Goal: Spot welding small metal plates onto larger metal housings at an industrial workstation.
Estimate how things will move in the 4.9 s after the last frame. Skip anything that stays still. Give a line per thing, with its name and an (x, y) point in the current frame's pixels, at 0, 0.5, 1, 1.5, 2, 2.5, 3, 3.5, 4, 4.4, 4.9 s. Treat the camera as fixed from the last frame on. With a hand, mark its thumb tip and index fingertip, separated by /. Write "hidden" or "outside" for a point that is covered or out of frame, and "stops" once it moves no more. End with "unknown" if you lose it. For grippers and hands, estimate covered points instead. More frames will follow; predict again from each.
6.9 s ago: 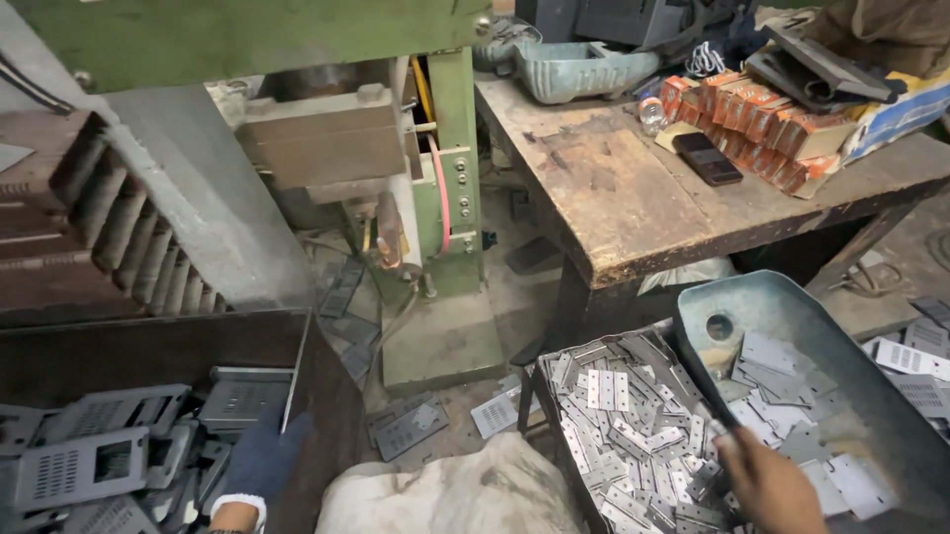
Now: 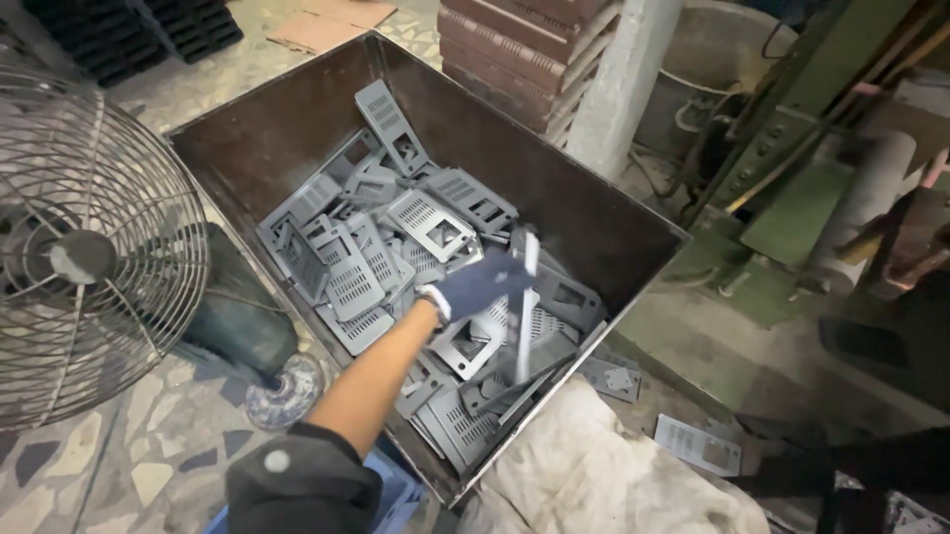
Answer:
gray vented metal housing: (524, 304) (491, 268) (670, 307) (806, 374) (804, 359) (801, 331) (823, 345) (775, 342) (815, 317) (858, 297) (882, 267)
small metal hinge: hidden hidden hidden (835, 338) (848, 344) (856, 362) (884, 370) (842, 386) (868, 369) (917, 358) (939, 340)
left hand: (528, 296)/(528, 284) (455, 202)/(493, 203) (698, 237)/(727, 257) (880, 386)/(822, 283) (869, 383)/(840, 280) (797, 338)/(782, 249) (623, 332)/(621, 318) (641, 328)/(638, 313) (707, 334)/(714, 304) (839, 326)/(846, 318) (855, 307)/(864, 292)

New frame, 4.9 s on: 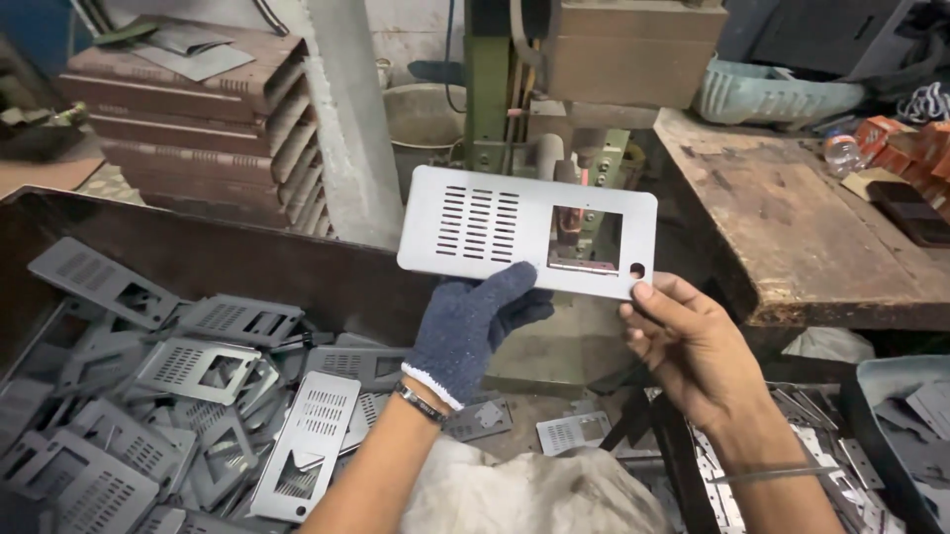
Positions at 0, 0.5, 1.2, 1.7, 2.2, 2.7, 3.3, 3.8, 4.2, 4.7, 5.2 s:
gray vented metal housing: (527, 233) (513, 225) (526, 166) (529, 168) (529, 170) (534, 175) (515, 168) (510, 168) (510, 167) (504, 171) (514, 367)
small metal hinge: (582, 266) (569, 255) (577, 183) (577, 184) (575, 184) (568, 182) (559, 181) (554, 180) (546, 182) (509, 303) (482, 393)
left hand: (520, 270)/(525, 255) (505, 263)/(512, 253) (517, 181)/(522, 178) (518, 180)/(525, 179) (477, 179)/(479, 176) (489, 182)/(490, 182) (472, 176)/(473, 169) (466, 174)/(468, 169) (466, 174)/(467, 169) (468, 181)/(469, 171) (478, 335)/(488, 327)
right hand: (645, 284)/(637, 282) (634, 275)/(628, 277) (636, 195)/(630, 202) (634, 196)/(626, 198) (631, 193)/(630, 201) (644, 196)/(644, 203) (623, 192)/(618, 201) (615, 190)/(611, 198) (611, 193)/(607, 199) (708, 283)/(698, 285) (931, 470)/outside

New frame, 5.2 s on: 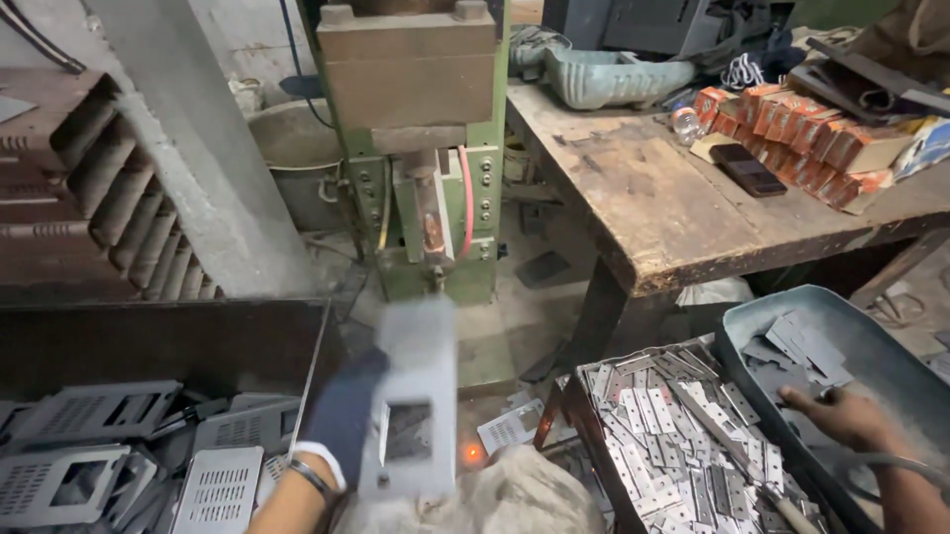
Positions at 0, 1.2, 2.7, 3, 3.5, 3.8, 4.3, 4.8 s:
gray vented metal housing: (413, 398) (488, 418) (431, 349) stops
small metal hinge: (383, 435) (460, 435) (392, 370) stops
small notched metal cover plate: hidden (720, 314) (424, 380) stops
left hand: (367, 374)/(379, 362) (457, 451)/(467, 411) (383, 403)/(395, 369) (382, 401)/(397, 375) stops
right hand: (786, 392)/(834, 409) (734, 333)/(731, 330) (453, 355)/(451, 344) (453, 360)/(450, 350) stops

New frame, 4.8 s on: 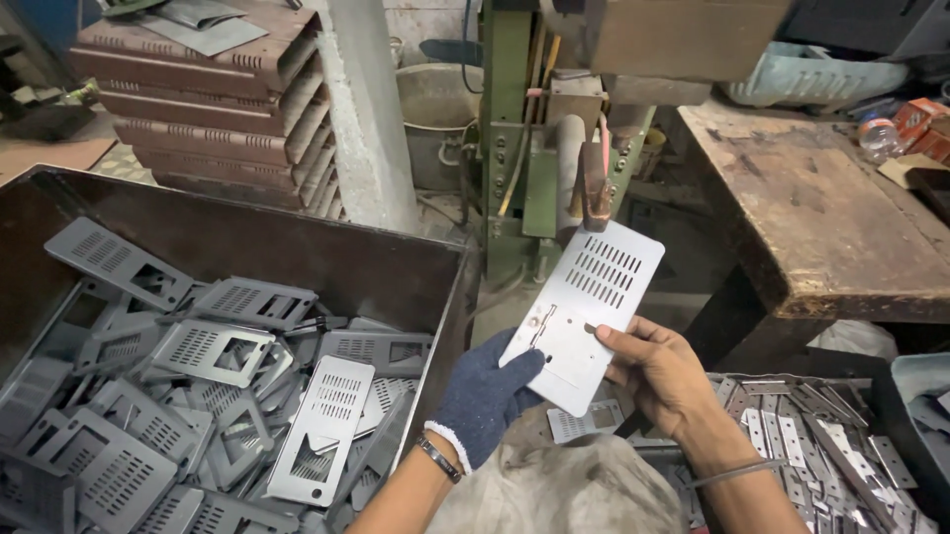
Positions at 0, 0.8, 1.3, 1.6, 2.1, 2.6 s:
gray vented metal housing: (582, 316) (586, 320) (661, 203) (624, 180) (624, 184) (630, 176)
small metal hinge: (540, 326) (546, 328) (609, 204) (584, 180) (588, 184) (592, 178)
small notched metal cover plate: (568, 346) (574, 349) (646, 228) (624, 193) (629, 190) (632, 184)
left hand: (535, 353)/(547, 334) (542, 355)/(554, 335) (612, 231)/(623, 223) (589, 199)/(595, 194) (597, 207)/(603, 202) (599, 202)/(605, 194)
right hand: (604, 330)/(600, 326) (611, 332)/(605, 328) (690, 207)/(685, 199) (656, 174)/(655, 175) (657, 172)/(656, 175) (662, 164)/(664, 168)

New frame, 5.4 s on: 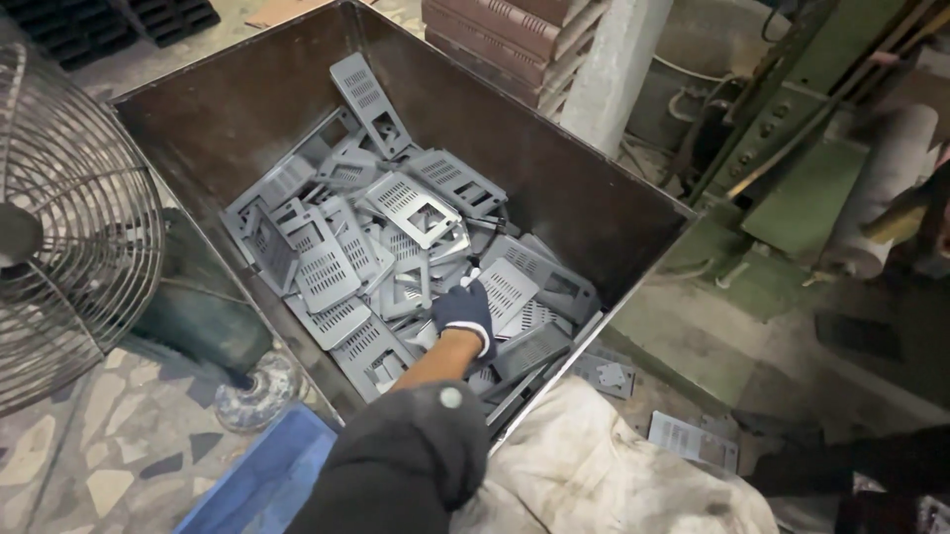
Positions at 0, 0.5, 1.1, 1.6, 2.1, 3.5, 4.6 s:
gray vented metal housing: (487, 307) (544, 201) (591, 183) (783, 274) (763, 310) (747, 309) (809, 291)
small metal hinge: hidden hidden hidden outside (792, 366) (765, 362) (824, 349)
left hand: (491, 330)/(469, 277) (524, 208)/(539, 188) (569, 219)/(579, 195) (720, 308)/(739, 276) (725, 352)/(730, 313) (705, 346)/(709, 315) (746, 329)/(750, 291)

